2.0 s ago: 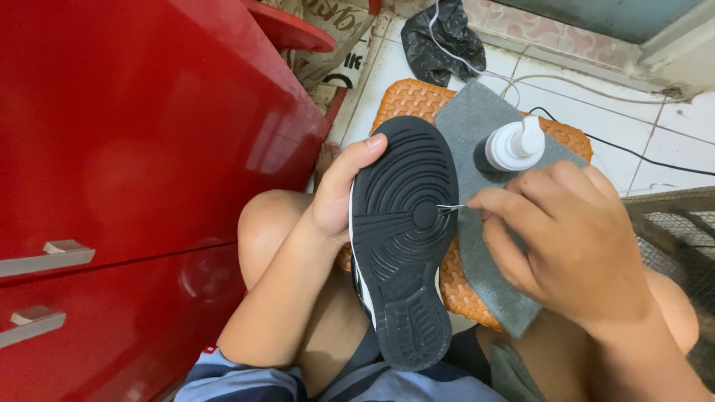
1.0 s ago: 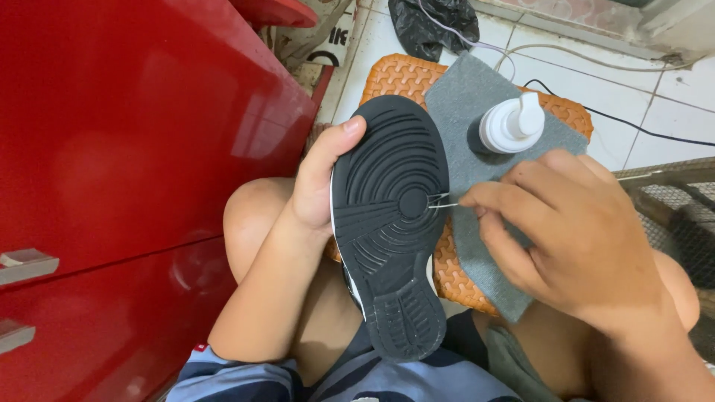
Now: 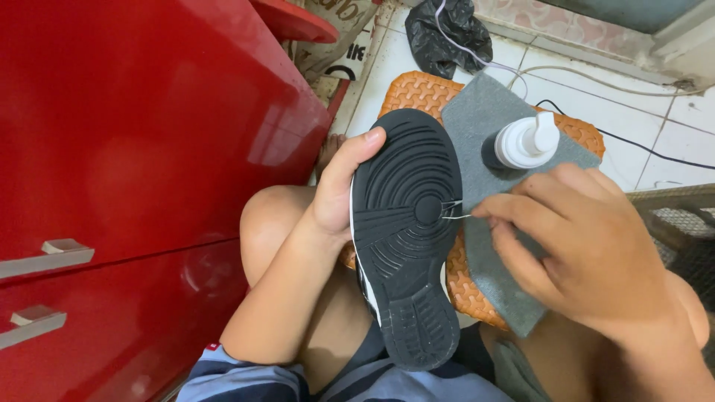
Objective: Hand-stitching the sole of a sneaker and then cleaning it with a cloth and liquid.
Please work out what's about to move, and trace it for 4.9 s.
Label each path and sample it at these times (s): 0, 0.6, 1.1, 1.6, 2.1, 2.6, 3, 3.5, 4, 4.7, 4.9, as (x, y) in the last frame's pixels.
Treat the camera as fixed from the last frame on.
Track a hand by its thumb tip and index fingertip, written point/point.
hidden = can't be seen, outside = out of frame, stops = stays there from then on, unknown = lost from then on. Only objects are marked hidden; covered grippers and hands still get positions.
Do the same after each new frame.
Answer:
thin metal pick tool: (464, 217) (469, 207) (470, 211) (467, 219) (462, 225) (467, 221) (469, 214) (471, 216) (478, 212) (469, 230) (472, 226)
right hand: (499, 226)/(482, 210) (503, 216)/(487, 203) (505, 220)/(490, 208) (502, 231)/(483, 214) (495, 232)/(474, 217) (503, 229)/(483, 214) (502, 224)/(487, 208) (506, 229)/(488, 208) (513, 224)/(499, 206) (502, 238)/(484, 221) (509, 234)/(491, 217)

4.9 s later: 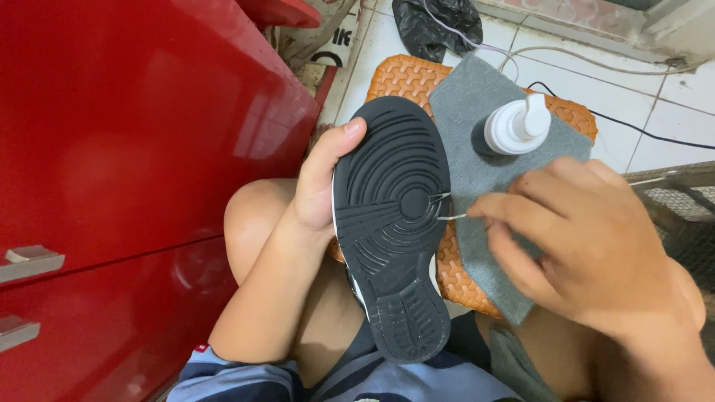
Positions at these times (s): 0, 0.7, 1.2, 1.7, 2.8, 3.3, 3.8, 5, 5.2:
right hand: (498, 224)/(479, 207) (498, 212)/(482, 199) (486, 235)/(468, 216) (500, 217)/(483, 205) (495, 217)/(482, 204) (492, 215)/(477, 201) (492, 213)/(475, 201) (498, 213)/(481, 197) (497, 212)/(482, 198)

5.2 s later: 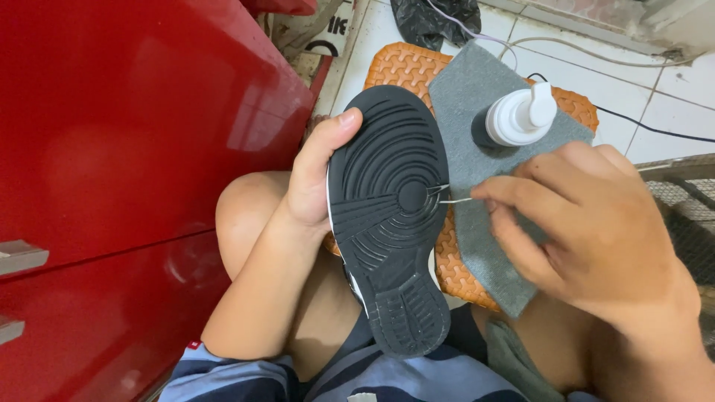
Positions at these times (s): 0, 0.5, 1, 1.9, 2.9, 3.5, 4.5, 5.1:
right hand: (498, 206)/(483, 192) (497, 206)/(483, 191) (493, 218)/(472, 203) (492, 214)/(468, 201) (496, 217)/(476, 199) (501, 201)/(484, 187) (492, 221)/(470, 202) (504, 208)/(484, 189)

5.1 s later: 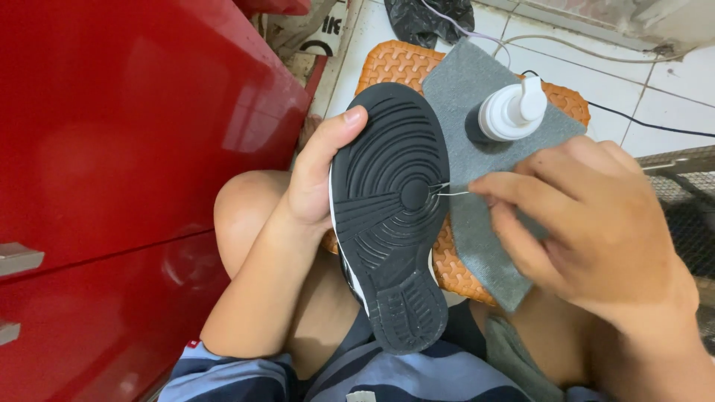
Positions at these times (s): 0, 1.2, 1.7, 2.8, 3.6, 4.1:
black and white sneaker: (390, 217) (364, 203) (365, 206) (358, 215) (360, 221) (372, 237)
thin metal pick tool: (461, 193) (435, 208) (566, 172) (446, 173) stops
foam pump bottle with white top: (506, 114) (506, 114) (506, 114) (456, 93) (413, 98) (413, 98)
gray cleaning cloth: (483, 160) (483, 160) (483, 160) (483, 160) (515, 177) (635, 151)
left hand: (350, 115)/(401, 124) (311, 98)/(365, 96) (313, 106)/(364, 106) (312, 104)/(367, 108) (313, 121)/(367, 122) (313, 153)/(364, 143)
right hand: (500, 204)/(480, 184) (477, 223)/(447, 200) (593, 181)/(561, 171) (433, 131)/(451, 67) (540, 105)/(554, 102) outside

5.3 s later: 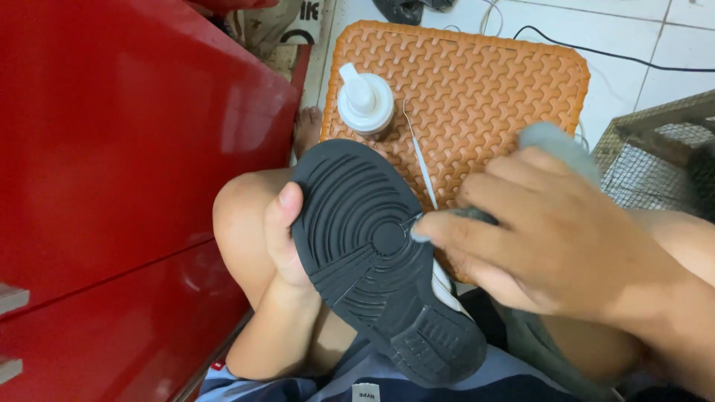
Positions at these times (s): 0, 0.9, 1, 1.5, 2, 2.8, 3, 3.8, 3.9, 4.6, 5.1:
black and white sneaker: (378, 259) (372, 252) (372, 251) (373, 251) (378, 251) (391, 245) (390, 245) (391, 246) (391, 246) (392, 246) (413, 235)
gray cleaning cloth: (550, 151) (548, 149) (509, 164) (536, 155) (553, 148) (550, 146) (471, 202) (468, 221) (462, 232) (482, 211) (494, 225)
left hand: (286, 190)/(343, 173) (298, 169)/(353, 151) (297, 169)/(348, 155) (299, 170)/(352, 153) (300, 172)/(346, 156) (303, 190)/(358, 168) (305, 192)/(359, 168) (307, 189)/(359, 165) (307, 188)/(359, 165) (306, 188)/(357, 167) (333, 175)/(383, 144)
right hand: (450, 250)/(422, 223) (432, 254)/(408, 247) (435, 253)/(410, 244) (422, 248)/(403, 239) (422, 234)/(408, 223) (432, 233)/(419, 221) (438, 224)/(427, 210) (435, 234)/(419, 220) (435, 234)/(420, 222) (448, 230)/(432, 211) (468, 227)/(462, 208)

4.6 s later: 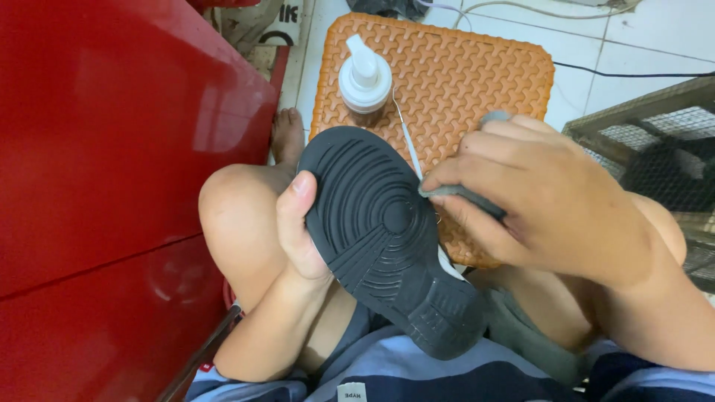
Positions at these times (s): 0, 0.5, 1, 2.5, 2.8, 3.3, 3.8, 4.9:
black and white sneaker: (384, 238) (405, 227) (466, 259) (568, 352) (553, 352) (540, 348) (539, 327) outside
gray cleaning cloth: (471, 199) (482, 210) (587, 269) outside outside outside outside (539, 19)
left hand: (300, 182)/(349, 162) (328, 168)/(375, 140) (405, 152)/(470, 144) (647, 231)/(703, 273) (610, 259)/(667, 274) (605, 233)/(657, 267) (582, 205)/(645, 222) outside
right hand: (441, 216)/(426, 197) (460, 213)/(455, 195) (552, 269)/(557, 256) outside outside outside outside outside

